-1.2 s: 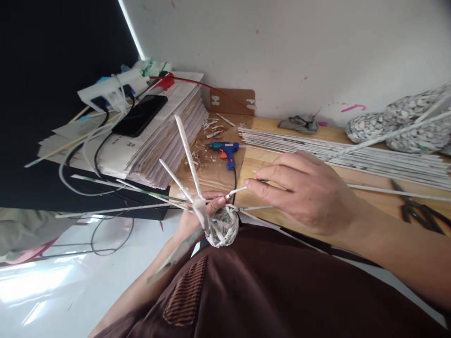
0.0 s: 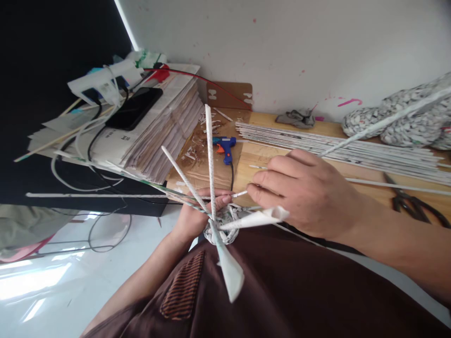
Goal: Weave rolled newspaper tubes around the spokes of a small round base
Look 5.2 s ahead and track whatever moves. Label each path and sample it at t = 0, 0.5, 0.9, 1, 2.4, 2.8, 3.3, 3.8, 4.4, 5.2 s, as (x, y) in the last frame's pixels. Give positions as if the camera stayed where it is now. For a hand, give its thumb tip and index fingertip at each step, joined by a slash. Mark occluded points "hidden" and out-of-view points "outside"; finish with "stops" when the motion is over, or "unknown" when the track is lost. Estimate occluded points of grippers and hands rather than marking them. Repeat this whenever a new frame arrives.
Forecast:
woven newspaper base with spokes: (222, 226) (226, 226) (228, 226) (228, 226) (230, 228) (230, 228) (230, 228) (231, 230) stops
long rolled newspaper tube: (342, 145) (344, 166) (343, 165) (342, 166) (348, 182) (350, 181) (351, 184) (351, 183) (354, 216) (356, 211)
left hand: (232, 196)/(232, 195) (234, 198)/(235, 195) (236, 198)/(238, 195) (236, 198)/(238, 195) (238, 202)/(237, 198) (239, 202)/(238, 198) (237, 202)/(236, 198) (239, 203)/(238, 199) (241, 209)/(234, 197) (237, 214)/(234, 209)
right hand: (259, 190)/(258, 194) (259, 192)/(260, 200) (257, 195)/(257, 203) (254, 196)/(256, 202) (258, 202)/(265, 211) (257, 203)/(263, 211) (257, 204)/(263, 212) (255, 206)/(261, 214) (246, 211)/(246, 209) (249, 209)/(250, 213)

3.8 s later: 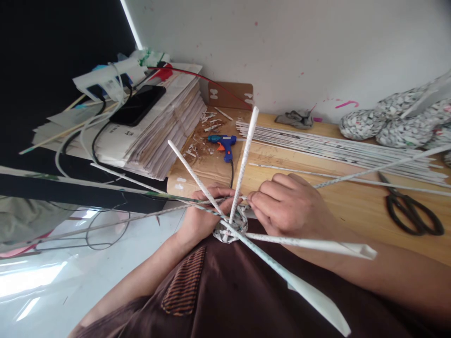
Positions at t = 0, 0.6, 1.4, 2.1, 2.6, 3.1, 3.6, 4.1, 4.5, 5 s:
woven newspaper base with spokes: (231, 223) (230, 225) (232, 226) (232, 213) (239, 200) (243, 201) (262, 193) (264, 190) (266, 192) (267, 192)
long rolled newspaper tube: (345, 177) (348, 209) (350, 205) (361, 211) (373, 209) (396, 166) (369, 163) (365, 158) (368, 162) (371, 163)
left hand: (239, 199)/(238, 195) (241, 203)/(234, 192) (237, 208)/(234, 203) (231, 197)/(229, 194) (234, 187)/(230, 179) (241, 185)/(239, 177) (255, 183)/(260, 179) (256, 175)/(258, 174) (259, 182)/(261, 180) (260, 183)/(265, 181)
right hand: (255, 200)/(261, 208) (246, 205)/(246, 204) (249, 204)/(249, 208) (267, 205)/(266, 203) (258, 230)/(249, 192) (257, 212)/(271, 160) (264, 188)/(269, 164) (265, 186)/(264, 178) (266, 179)/(263, 177) (266, 178)/(262, 175)

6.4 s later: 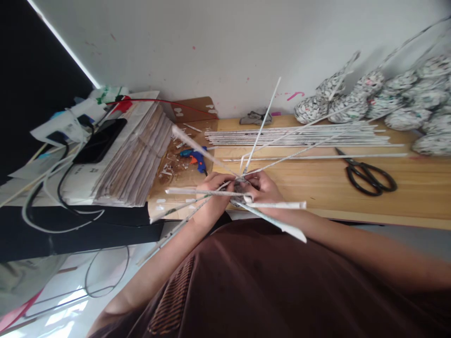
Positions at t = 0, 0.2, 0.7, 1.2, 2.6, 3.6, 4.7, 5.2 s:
woven newspaper base with spokes: (240, 192) (240, 194) (242, 196) stops
left hand: (232, 181)/(236, 180) (230, 184)/(235, 182) (232, 183)/(236, 184) (239, 182)/(241, 183) (237, 189)/(234, 184) stops

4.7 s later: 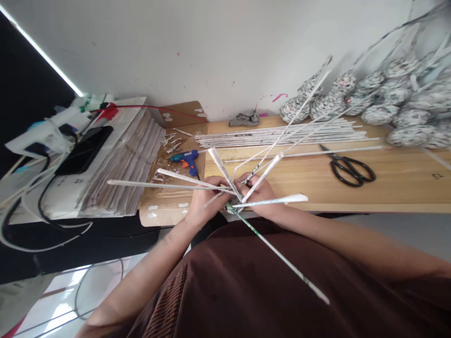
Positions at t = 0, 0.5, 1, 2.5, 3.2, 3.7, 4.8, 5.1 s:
right hand: (235, 183)/(236, 187) (234, 185)/(238, 184) (236, 186)/(236, 188) (241, 190)/(238, 186) (243, 188)/(242, 186) (244, 186)/(244, 188) (235, 182)/(239, 181) (239, 182)/(240, 184)

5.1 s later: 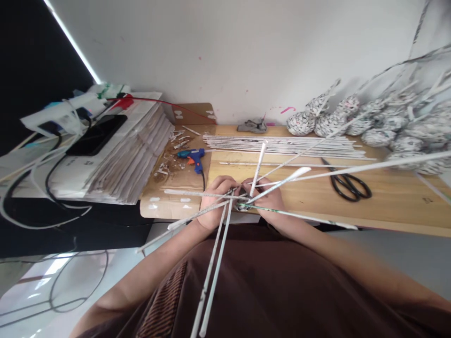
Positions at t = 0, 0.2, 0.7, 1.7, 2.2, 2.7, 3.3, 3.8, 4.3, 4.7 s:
left hand: (240, 189)/(241, 188) (240, 192)/(239, 181) (239, 186)/(239, 176) (243, 188)/(243, 193) (244, 191)/(244, 191) (240, 186)/(242, 187) (239, 189)/(243, 190) stops
right hand: (243, 184)/(244, 186) (245, 183)/(245, 185) (246, 182)/(247, 184) (247, 186)/(248, 188) (247, 188)/(247, 190) (250, 185)/(247, 186) (248, 201)/(241, 196) (246, 214)/(238, 210) unknown

